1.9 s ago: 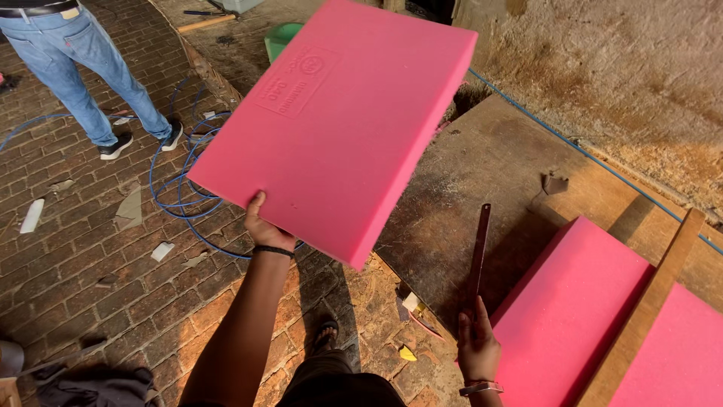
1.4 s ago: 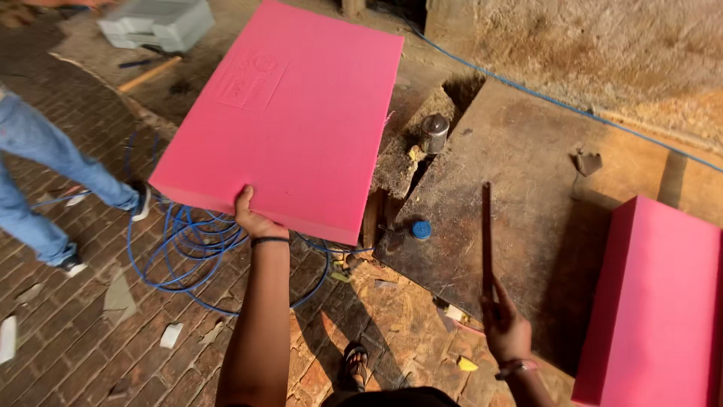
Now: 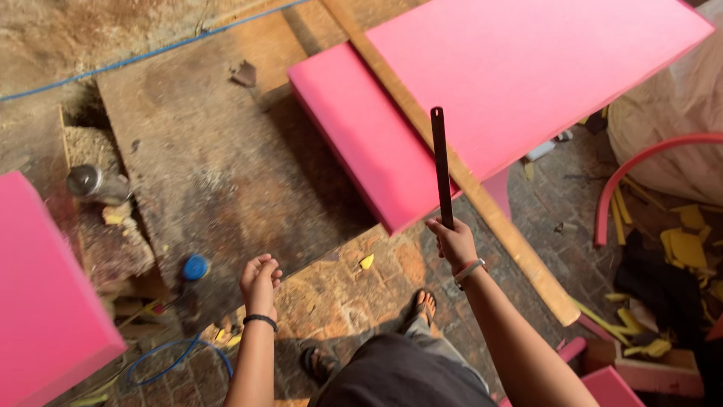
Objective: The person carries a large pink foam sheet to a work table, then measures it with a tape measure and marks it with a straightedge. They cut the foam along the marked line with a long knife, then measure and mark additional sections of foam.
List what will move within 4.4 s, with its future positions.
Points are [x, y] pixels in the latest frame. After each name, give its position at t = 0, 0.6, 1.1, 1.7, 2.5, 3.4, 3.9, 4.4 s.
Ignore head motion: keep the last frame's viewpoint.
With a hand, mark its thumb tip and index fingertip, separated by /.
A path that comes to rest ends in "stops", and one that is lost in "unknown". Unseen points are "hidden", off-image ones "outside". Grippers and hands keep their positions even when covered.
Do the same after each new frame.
long wooden straightedge: [446, 155] [432, 115] [312, 152] [384, 170] stops
dark hacksaw blade: [443, 172] [443, 163] [379, 194] [288, 213] [426, 192] outside outside [378, 88]
blue and cream tape measure: [195, 268] [195, 268] [195, 268] [195, 268] [224, 262] [388, 159] [384, 240] [421, 246]
left hand: [273, 261]/[270, 257] [365, 222]/[365, 220] [330, 249]/[330, 249] [235, 299]/[229, 294] [232, 250]/[222, 252] [399, 155]/[393, 157] [389, 231]/[390, 235] [416, 241]/[421, 244]
right hand: [432, 222]/[432, 226] [476, 195]/[473, 190] [408, 217]/[408, 215] [307, 249]/[300, 249] [417, 241]/[413, 240] [451, 52]/[454, 56] outside [390, 115]/[389, 121]

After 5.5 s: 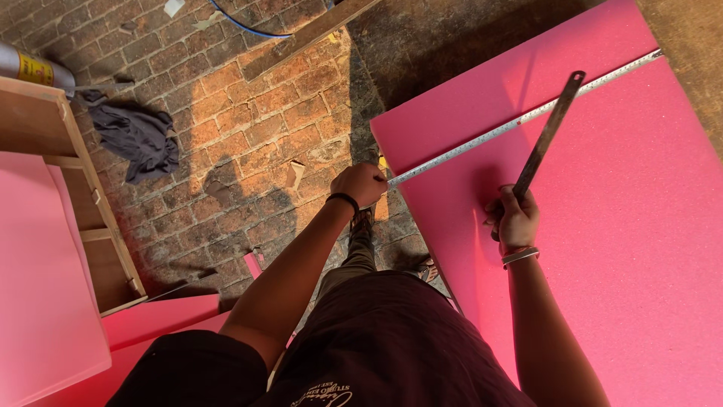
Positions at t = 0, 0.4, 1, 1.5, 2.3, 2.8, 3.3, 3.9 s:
dark hacksaw blade: [542, 149] [471, 201] [443, 243] [440, 244] [441, 252] [443, 249] [440, 250] [547, 324]
blue and cream tape measure: [373, 187] [380, 185] [384, 186] [385, 188] [390, 192] [391, 194] [390, 196] [429, 290]
left hand: [386, 186]/[383, 188] [391, 181]/[391, 185] [395, 180]/[396, 185] [397, 184]/[397, 189] [400, 190]/[397, 197] [401, 193]/[397, 201] [401, 195]/[399, 201] [450, 282]/[443, 284]
right hand: [505, 189]/[500, 190] [477, 243]/[473, 235] [463, 281]/[461, 265] [460, 282]/[456, 267] [459, 294]/[458, 278] [464, 297]/[463, 283] [466, 302]/[464, 287] [518, 369]/[531, 357]

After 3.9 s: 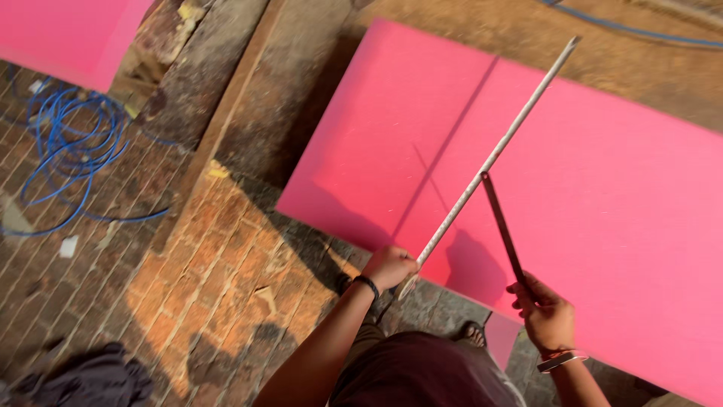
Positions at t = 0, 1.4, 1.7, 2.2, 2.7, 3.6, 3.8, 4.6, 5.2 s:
dark hacksaw blade: [506, 237] [559, 324] [558, 326] [556, 327] [556, 327] [716, 361] outside outside outside
blue and cream tape measure: [404, 284] [474, 306] [473, 308] [471, 308] [472, 309] [593, 387] outside outside outside
left hand: [416, 266]/[414, 273] [482, 297]/[478, 299] [482, 297]/[480, 302] [480, 296]/[476, 299] [480, 296]/[478, 299] [610, 367]/[606, 372] outside outside outside
right hand: [518, 288]/[519, 271] [611, 347]/[601, 333] [612, 348]/[601, 335] [613, 355]/[606, 341] [616, 352]/[607, 339] outside/[716, 400] outside outside outside

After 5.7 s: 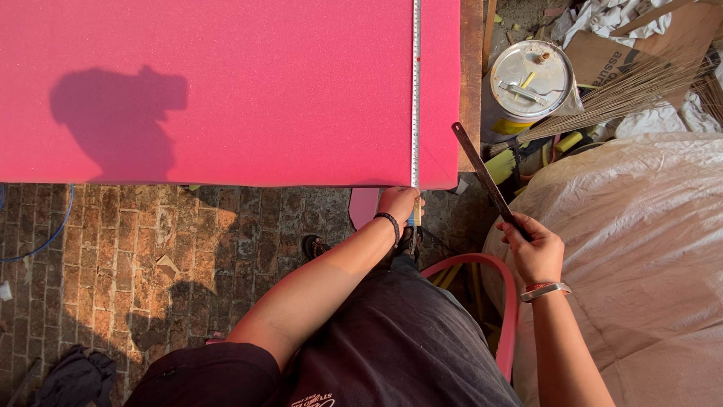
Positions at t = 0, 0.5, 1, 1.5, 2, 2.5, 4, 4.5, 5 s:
dark hacksaw blade: [489, 183] [483, 183] [481, 186] [483, 187] [480, 189] [481, 184] [294, 126] [278, 137] [314, 157]
blue and cream tape measure: [416, 211] [414, 212] [413, 216] [415, 215] [414, 216] [414, 212] [235, 213] [235, 207] [240, 191]
left hand: [416, 191]/[419, 194] [415, 191]/[417, 194] [415, 194]/[420, 199] [414, 193]/[420, 197] [414, 191]/[421, 197] [417, 190]/[422, 195] [227, 194]/[238, 194] [223, 186]/[237, 186] [232, 173]/[238, 173]
right hand: [507, 225]/[507, 214] [504, 222]/[503, 214] [503, 225]/[502, 218] [505, 226]/[503, 218] [503, 226]/[501, 218] [502, 223]/[501, 215] [313, 170]/[319, 157] [304, 175]/[306, 170] [321, 185]/[324, 193]

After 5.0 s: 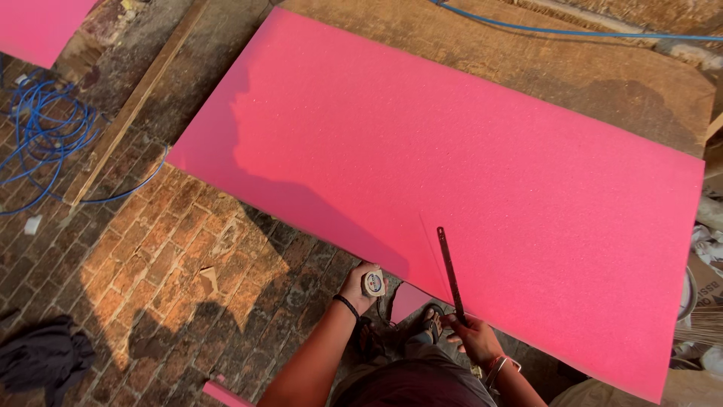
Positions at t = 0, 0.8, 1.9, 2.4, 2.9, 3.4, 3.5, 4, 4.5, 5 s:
large pink foam sheet: [452, 187] [481, 86] outside [395, 168] [418, 178] [332, 121] stops
dark hacksaw blade: [453, 283] [682, 225] hidden [443, 144] [436, 274] [433, 216] [383, 200] [271, 145] [284, 93] [353, 69]
blue and cream tape measure: [373, 283] hidden [41, 226] [337, 269] [317, 258] [336, 271] [341, 252] [264, 203] [203, 191] [193, 216]
left hand: [375, 264]/[376, 263] [422, 68]/outside outside [352, 234]/[346, 243] [331, 224]/[327, 229] [351, 251]/[357, 236] [342, 236]/[347, 217] [243, 169]/[259, 174] [214, 183]/[214, 184] [201, 207]/[205, 214]
right hand: [454, 315]/[446, 320] [613, 202]/[590, 184] unknown

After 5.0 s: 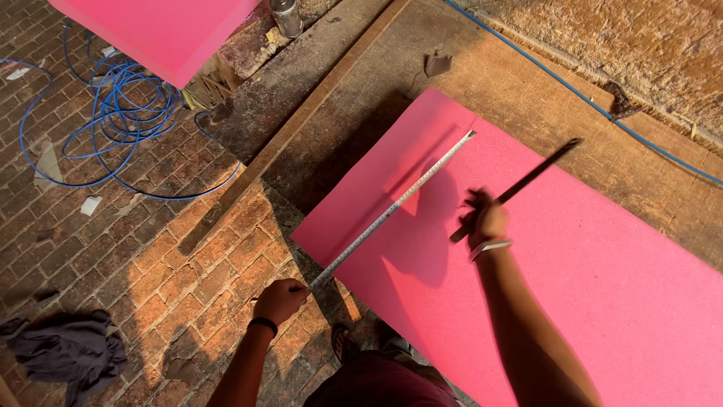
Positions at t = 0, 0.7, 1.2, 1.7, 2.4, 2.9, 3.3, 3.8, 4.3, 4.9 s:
dark hacksaw blade: [517, 189] [424, 240] [423, 240] [428, 234] [427, 232] [429, 238] [430, 239] [435, 241] [501, 317] [595, 386]
blue and cream tape measure: [294, 298] [324, 282] [327, 284] [329, 292] [326, 298] [332, 294] [327, 291] [333, 290] [377, 323] [443, 387]
left hand: [305, 291]/[305, 296] [334, 277]/[333, 285] [337, 278]/[337, 288] [340, 282]/[338, 289] [335, 291]/[335, 297] [339, 285]/[331, 301] [335, 286]/[333, 295] [338, 286]/[336, 295] [392, 313]/[389, 319] [452, 373]/[448, 372]
right hand: [486, 189]/[471, 192] [416, 247]/[410, 253] [416, 248]/[410, 255] [419, 247]/[414, 253] [419, 249]/[414, 255] [421, 250]/[415, 254] [422, 250]/[417, 255] [424, 258]/[422, 263] [485, 326]/[476, 327] [578, 389]/[566, 387]

